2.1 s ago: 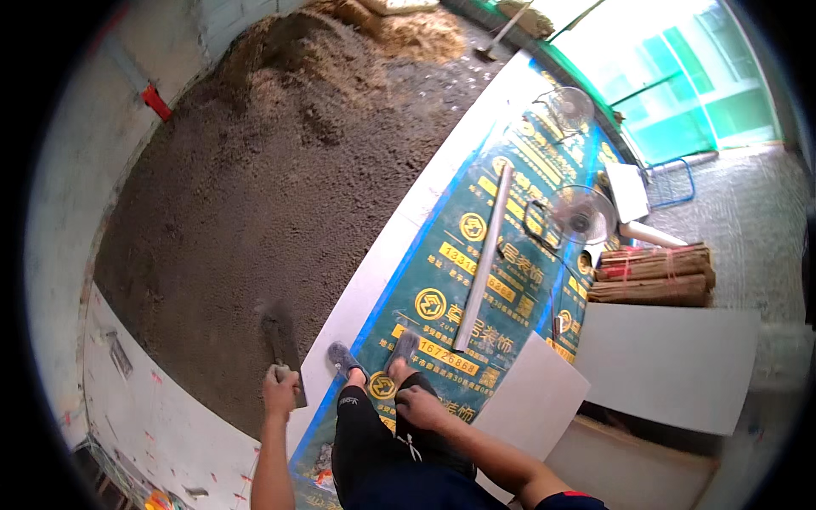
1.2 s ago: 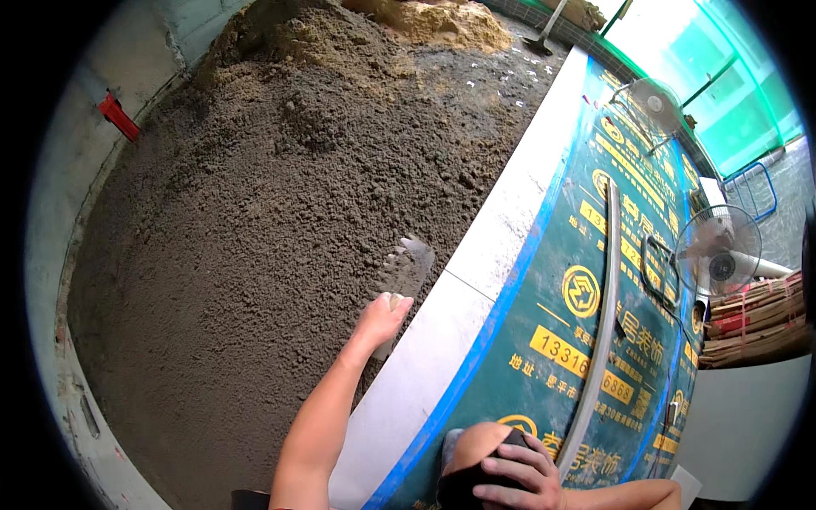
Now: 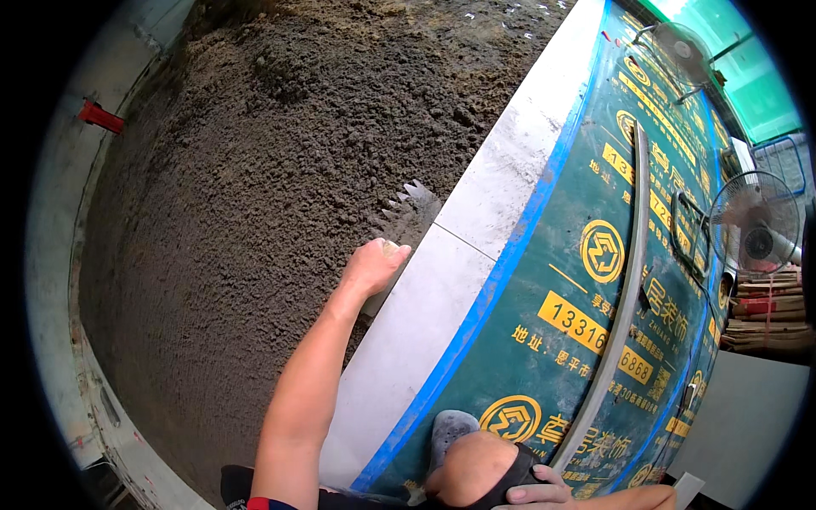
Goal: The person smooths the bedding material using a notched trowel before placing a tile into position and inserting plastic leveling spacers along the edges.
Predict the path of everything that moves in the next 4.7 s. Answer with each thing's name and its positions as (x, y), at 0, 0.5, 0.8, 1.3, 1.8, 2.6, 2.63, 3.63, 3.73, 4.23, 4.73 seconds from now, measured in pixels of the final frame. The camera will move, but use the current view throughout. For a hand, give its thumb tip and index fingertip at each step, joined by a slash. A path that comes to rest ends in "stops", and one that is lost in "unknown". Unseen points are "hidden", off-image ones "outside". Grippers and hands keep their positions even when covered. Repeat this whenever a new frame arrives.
notched steel trowel: (405, 229) (374, 275) (334, 325) (312, 400) (282, 452) (274, 474) (269, 472) outside outside outside outside
left hand: (409, 250)/(388, 257) (381, 305)/(363, 305) (345, 357)/(333, 348) (325, 421)/(316, 411) (292, 472)/(285, 463) outside outside outside stops
right hand: outside outside outside outside (305, 471)/(310, 459) (282, 487)/(278, 468) (278, 486)/(274, 468) outside outside outside outside/(258, 509)

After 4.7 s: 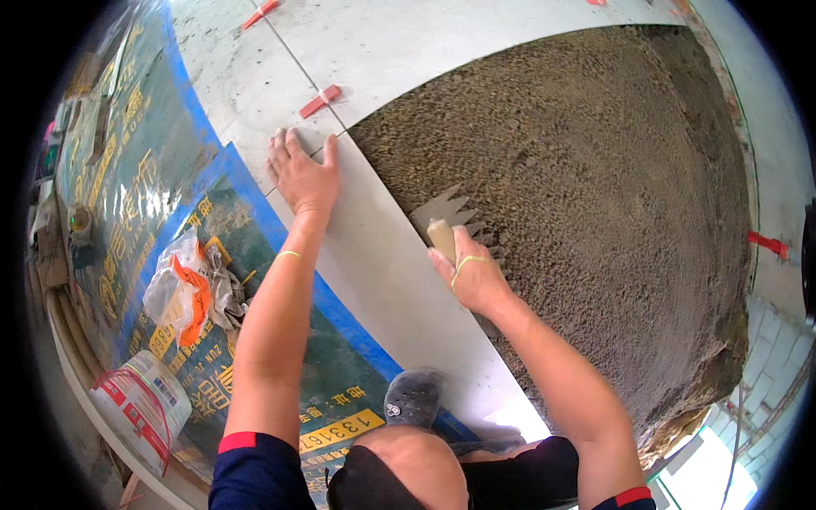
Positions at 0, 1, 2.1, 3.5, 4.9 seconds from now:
notched steel trowel: (449, 240) (541, 396) (599, 424) (636, 395) (656, 99)
left hand: (330, 140)/(288, 130) (301, 137)/(267, 126) (325, 172)/(295, 152) (385, 205)/(352, 180) (454, 5)/outside
right hand: (431, 254)/(452, 245) (523, 411)/(530, 397) (608, 434)/(619, 420) (667, 395)/(665, 389) (687, 128)/(691, 116)

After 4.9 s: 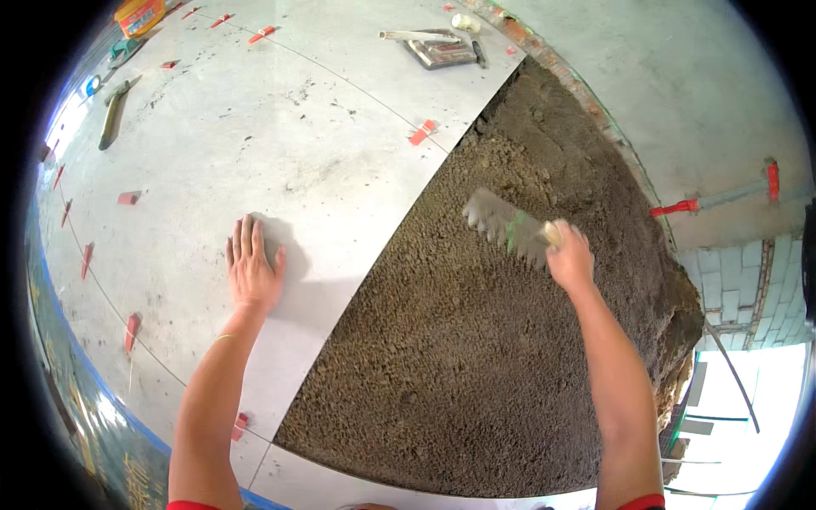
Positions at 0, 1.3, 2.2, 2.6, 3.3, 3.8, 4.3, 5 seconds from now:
notched steel trowel: (513, 229) (482, 180) (446, 228) (422, 264) (373, 357) (360, 405) (329, 405) (307, 398)
left hand: (276, 246)/(253, 217) (271, 249)/(250, 214) (271, 242)/(250, 210) (271, 238)/(250, 207) (275, 234)/(252, 204) stops
right hand: (553, 248)/(556, 227) (524, 190)/(519, 176) (496, 244)/(492, 231) (478, 278)/(474, 265) (419, 380)/(417, 371) (406, 439)/(401, 422) (365, 415)/(356, 410) (330, 399)/(327, 396)

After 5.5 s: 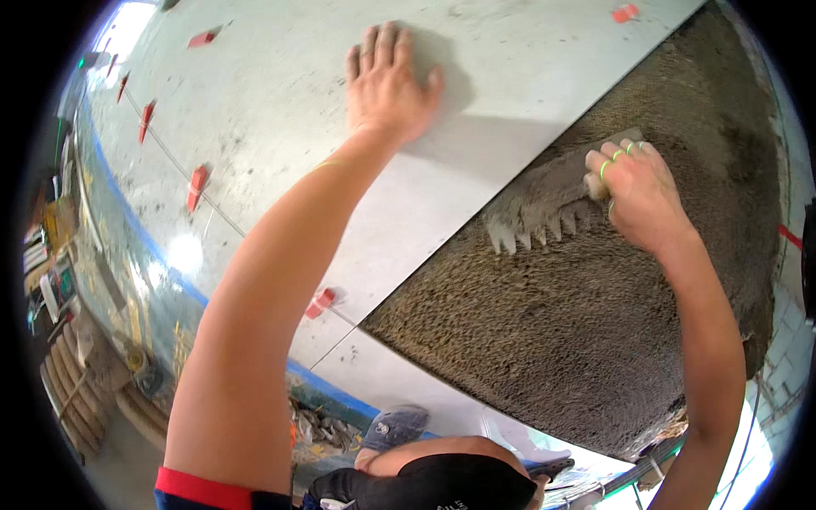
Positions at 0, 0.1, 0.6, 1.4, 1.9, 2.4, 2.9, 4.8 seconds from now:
notched steel trowel: (558, 196) (600, 175) (654, 159) (662, 125) (673, 140) (650, 86) (697, 172) outside
left hand: (432, 67)/(403, 26) (430, 68)/(400, 27) (417, 75)/(393, 33) (413, 75)/(391, 34) unknown
right hand: (614, 184)/(605, 176) (658, 177)/(646, 164) (685, 215)/(690, 194) (696, 168)/(694, 150) (693, 197)/(696, 181) (666, 141)/(671, 129) (649, 116)/(672, 106) outside

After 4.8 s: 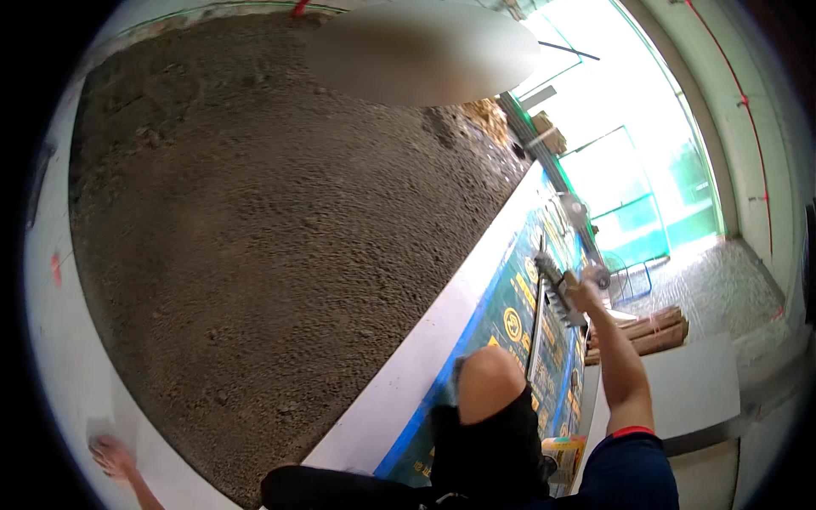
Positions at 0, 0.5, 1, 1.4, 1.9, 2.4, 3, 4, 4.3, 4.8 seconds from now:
notched steel trowel: (558, 288) (504, 380) hidden hidden hidden hidden hidden hidden hidden hidden
handful of clear leveling spacers: hidden hidden hidden hidden hidden hidden hidden hidden outside (363, 497)
left hand: (102, 436)/(91, 442) (144, 472)/(130, 476) (300, 496)/(287, 493) (367, 461)/(373, 465) outside outside outside outside outside (365, 497)/(359, 494)
right hand: (564, 292)/(570, 296) (510, 378)/(510, 383) (458, 325)/(463, 309) (413, 399)/(395, 407) (363, 387)/(352, 387) (390, 357)/(384, 350) (374, 394)/(363, 389) (396, 387)/(390, 384) (384, 404)/(377, 401) (373, 501)/(358, 498)

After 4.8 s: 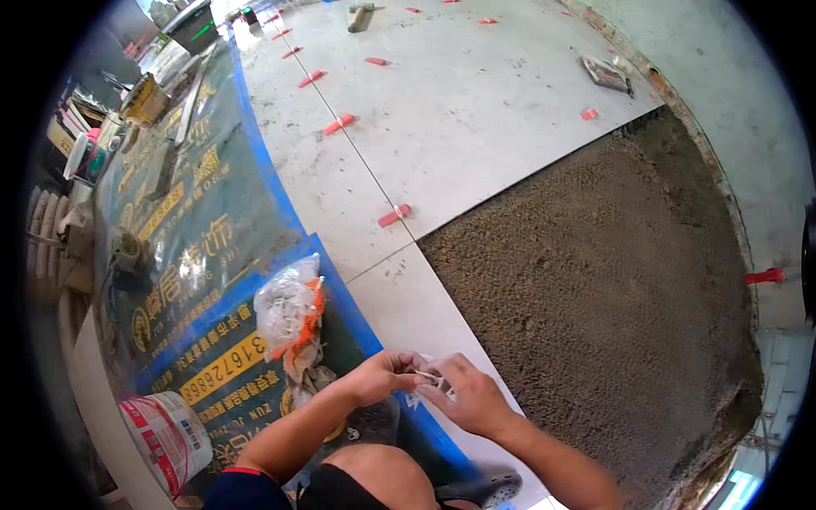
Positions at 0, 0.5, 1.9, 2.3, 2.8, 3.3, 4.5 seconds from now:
handful of clear leveling spacers: (416, 379) (427, 375) (398, 346) (396, 346) (396, 344) (395, 335) (383, 332)
clear plastic leveling spacer: hidden (441, 370) (432, 272) stops
left hand: (416, 382)/(422, 376) (435, 380)/(439, 369) (403, 350)/(404, 342) (402, 350)/(402, 342) (400, 348)/(401, 341) (407, 342)/(405, 339) (396, 233)/(383, 214)
right hand: (428, 389)/(434, 372) (444, 375)/(450, 373) (436, 280)/(438, 271) (434, 277)/(436, 272) (433, 276)/(434, 271) (415, 351)/(423, 345) (462, 239)/(467, 244)

